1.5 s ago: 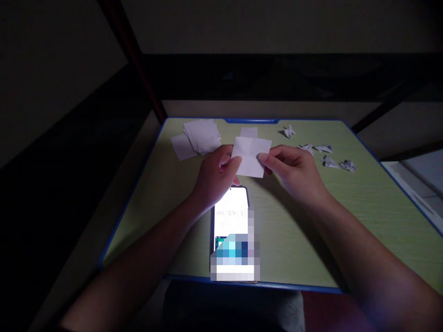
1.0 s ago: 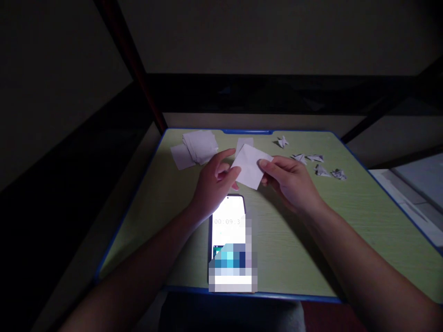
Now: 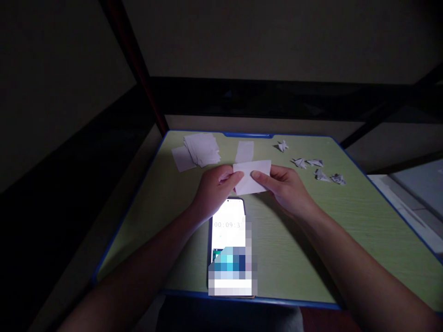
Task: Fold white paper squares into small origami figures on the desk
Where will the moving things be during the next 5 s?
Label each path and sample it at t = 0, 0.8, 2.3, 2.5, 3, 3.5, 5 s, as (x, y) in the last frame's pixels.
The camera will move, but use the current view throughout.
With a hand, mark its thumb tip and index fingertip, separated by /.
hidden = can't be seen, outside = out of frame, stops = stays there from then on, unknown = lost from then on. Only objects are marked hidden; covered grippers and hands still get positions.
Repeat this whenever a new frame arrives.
white creased paper square: (251, 177) (247, 169) (243, 158) (245, 165) (247, 169) (247, 173) (261, 185)
left hand: (242, 174)/(237, 187) (236, 167)/(227, 184) (235, 160)/(229, 174) (235, 166)/(230, 162) (236, 168)/(237, 158) (240, 171)/(241, 158) (252, 178)/(247, 188)
right hand: (253, 174)/(248, 175) (250, 177)/(251, 186) (255, 170)/(253, 175) (246, 178)/(247, 184) (248, 177)/(249, 186) (247, 178)/(252, 191) (255, 173)/(252, 177)

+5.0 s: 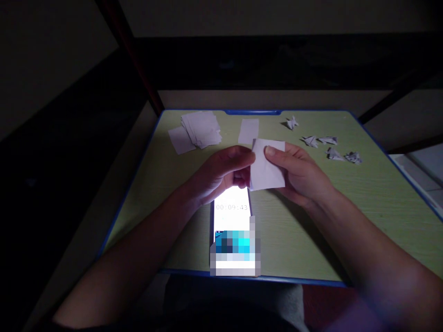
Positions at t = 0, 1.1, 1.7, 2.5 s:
white creased paper square: (267, 164) (267, 165) (260, 161) (252, 158)
left hand: (257, 157)/(251, 169) (256, 162)/(247, 181) (252, 157)/(240, 178) (246, 152)/(231, 173)
right hand: (261, 151)/(257, 156) (279, 142)/(283, 152) (272, 142)/(274, 148) (266, 143)/(268, 155)

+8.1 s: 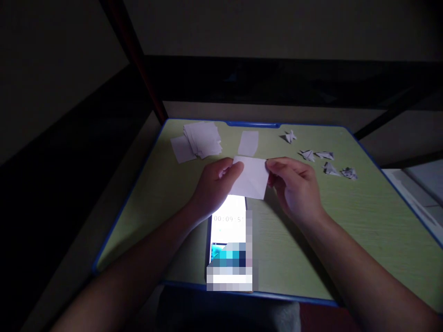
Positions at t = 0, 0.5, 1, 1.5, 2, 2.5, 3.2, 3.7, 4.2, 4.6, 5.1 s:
white creased paper square: (249, 177) (252, 166) (252, 159) (244, 166) (242, 171) (241, 172) (243, 173) (245, 176) (247, 179) (248, 181) (240, 173)
left hand: (243, 164)/(230, 181) (239, 162)/(226, 181) (237, 160)/(241, 164) (231, 167)/(236, 145) (232, 169)/(242, 152) (233, 168)/(244, 153) (238, 169)/(246, 152) (240, 172)/(249, 156) (243, 174)/(252, 158) (244, 174)/(252, 160) (236, 166)/(240, 152)
right hand: (267, 163)/(264, 173) (255, 168)/(258, 179) (260, 163)/(256, 165) (258, 164)/(262, 155) (252, 165)/(255, 176) (251, 168)/(255, 184) (254, 165)/(257, 179) (251, 169)/(256, 179) (254, 166)/(257, 179) (253, 166)/(257, 180) (252, 166)/(256, 183)

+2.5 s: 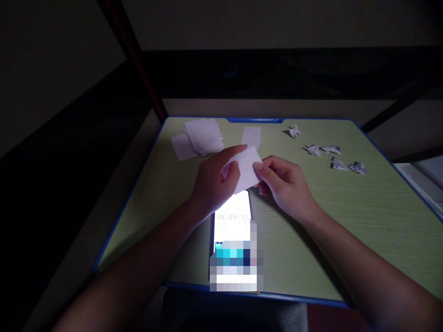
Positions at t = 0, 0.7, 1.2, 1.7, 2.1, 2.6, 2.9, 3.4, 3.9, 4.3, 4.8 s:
white creased paper square: (244, 170) (246, 171) (249, 174) (251, 176) (251, 178) (243, 171) (242, 170) (241, 166) stops
left hand: (235, 165)/(247, 150) (241, 166)/(249, 148) (243, 169)/(252, 153) (246, 171)/(255, 155) (247, 172)/(255, 157) (239, 163)/(243, 149) (238, 162)/(241, 149) (236, 159)/(238, 146) stops
right hand: (254, 165)/(259, 181) (258, 162)/(261, 176) (254, 166)/(259, 176) (257, 163)/(260, 176) (256, 163)/(261, 177) (255, 162)/(260, 180) (257, 164)/(264, 182) (260, 162)/(267, 180) (256, 165)/(263, 178) (254, 169)/(263, 183) (260, 162)/(261, 182)

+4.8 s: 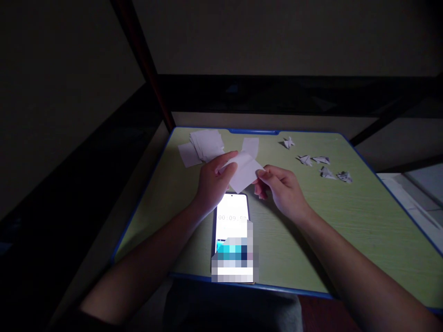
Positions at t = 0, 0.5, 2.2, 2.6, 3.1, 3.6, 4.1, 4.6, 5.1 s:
white creased paper square: (242, 172) (241, 172) (240, 168) (241, 165) (252, 168) (252, 172) (249, 173) (249, 178) (256, 177)
left hand: (236, 165)/(238, 153) (236, 166)/(238, 153) (236, 164)/(234, 150) (236, 163)/(231, 159) (243, 170)/(238, 173) (246, 174)/(246, 179) (244, 173)/(246, 179) (250, 177)/(251, 181) (260, 185)/(264, 184)

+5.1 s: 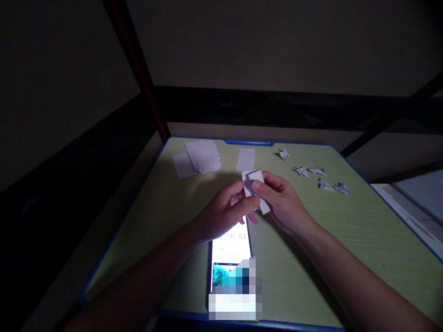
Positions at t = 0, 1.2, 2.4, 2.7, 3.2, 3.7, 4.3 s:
white creased paper square: (255, 191) (251, 189) (258, 192) (259, 192) (256, 185) stops
left hand: (261, 200)/(264, 198) (254, 194)/(257, 201) (257, 178)/(268, 210) (256, 176)/(267, 213) (255, 189)/(258, 195) (252, 192)/(252, 174) (247, 189)/(253, 176)
right hand: (250, 185)/(248, 185) (254, 181)/(254, 186) (260, 184)/(264, 193) (261, 184)/(263, 192) (256, 181)/(259, 186) (257, 178)/(262, 183) (251, 181)/(257, 189)

